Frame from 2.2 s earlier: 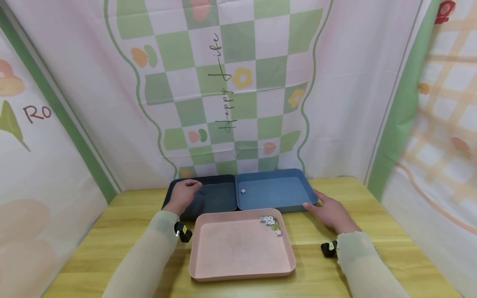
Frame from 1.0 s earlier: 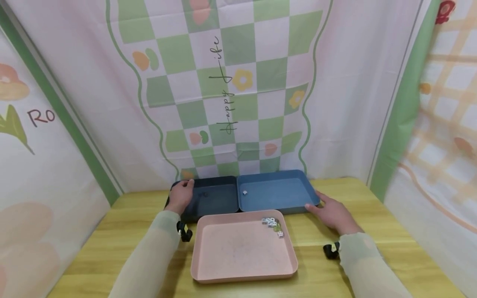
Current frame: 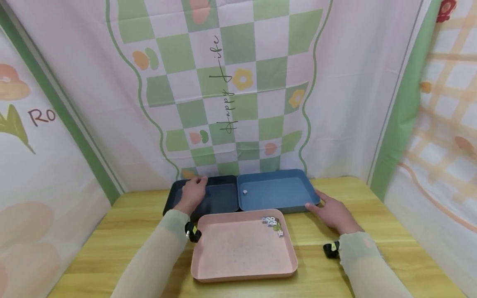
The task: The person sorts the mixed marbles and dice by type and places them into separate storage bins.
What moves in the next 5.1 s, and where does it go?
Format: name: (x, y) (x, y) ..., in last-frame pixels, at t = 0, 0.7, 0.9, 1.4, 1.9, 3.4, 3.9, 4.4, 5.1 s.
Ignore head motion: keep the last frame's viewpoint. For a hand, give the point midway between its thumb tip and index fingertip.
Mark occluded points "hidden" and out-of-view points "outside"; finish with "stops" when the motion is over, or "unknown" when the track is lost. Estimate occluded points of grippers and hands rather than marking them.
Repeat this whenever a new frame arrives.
white die: (281, 233) (281, 233) (281, 233) (281, 233) (276, 235) (271, 237) (273, 236) (262, 197) (253, 185)
left hand: (214, 176) (264, 198) (276, 211) (289, 232) (286, 236) (282, 240) (284, 237) (274, 199) (264, 182)

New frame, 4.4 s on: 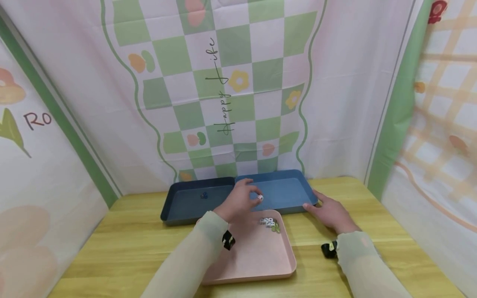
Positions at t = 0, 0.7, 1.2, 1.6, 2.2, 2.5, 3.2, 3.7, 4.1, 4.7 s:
white die: (260, 198) (251, 186) (256, 203) stops
left hand: (272, 200) (262, 183) (259, 177) (263, 184) (272, 219) (272, 222) (270, 225) (269, 226) (269, 227) (269, 221)

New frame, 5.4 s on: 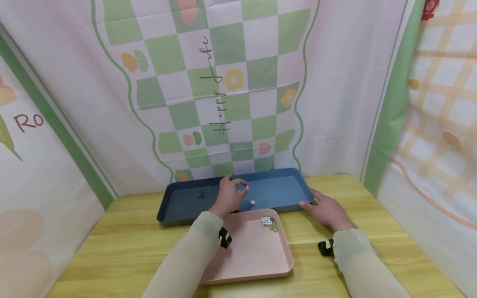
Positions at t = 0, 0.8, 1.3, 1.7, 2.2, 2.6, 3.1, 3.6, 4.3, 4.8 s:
white die: (247, 188) (242, 196) (239, 202) stops
green marble: (271, 228) (271, 228) (271, 228) (271, 228) (271, 228) (271, 228) (270, 228) (270, 227) (272, 217) (257, 197)
left hand: (258, 188) (256, 185) (252, 184) (264, 192) (280, 226) (279, 228) (277, 228) (280, 231) (282, 217) (267, 198)

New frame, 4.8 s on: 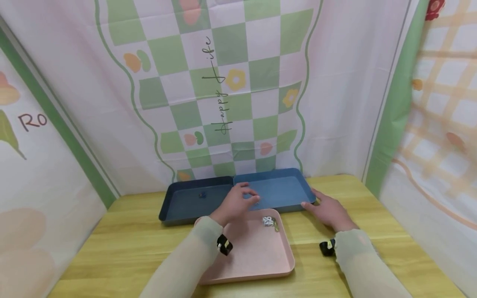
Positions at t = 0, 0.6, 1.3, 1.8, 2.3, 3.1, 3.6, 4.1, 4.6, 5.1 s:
green marble: (259, 197) (226, 184) (202, 195) stops
left hand: (269, 198) (236, 185) (213, 193) (207, 188) (213, 189) (265, 203) (285, 229) (285, 231) (290, 237) (290, 237)

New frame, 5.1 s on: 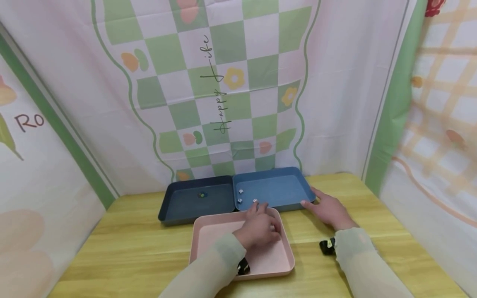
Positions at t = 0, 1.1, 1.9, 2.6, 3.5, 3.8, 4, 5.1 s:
green marble: (278, 234) (270, 209) (221, 183) (198, 192) (198, 196) stops
left hand: (290, 237) (281, 210) (232, 184) (206, 190) (203, 187) (204, 186) (208, 185) (272, 212)

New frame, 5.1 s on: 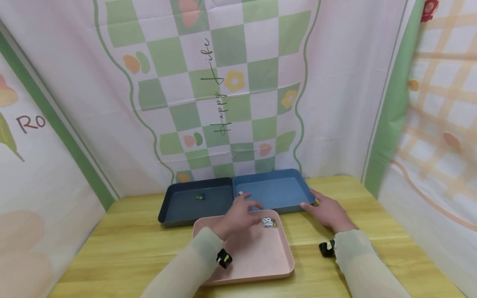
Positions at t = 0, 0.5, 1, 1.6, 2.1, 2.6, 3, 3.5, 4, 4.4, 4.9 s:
white die: (266, 225) (266, 225) (264, 228) (262, 229) (262, 231) (261, 230) (264, 227) (260, 209) (247, 193) stops
left hand: (272, 214) (275, 227) (272, 229) (273, 232) (271, 233) (272, 234) (275, 231) (272, 209) (259, 193) stops

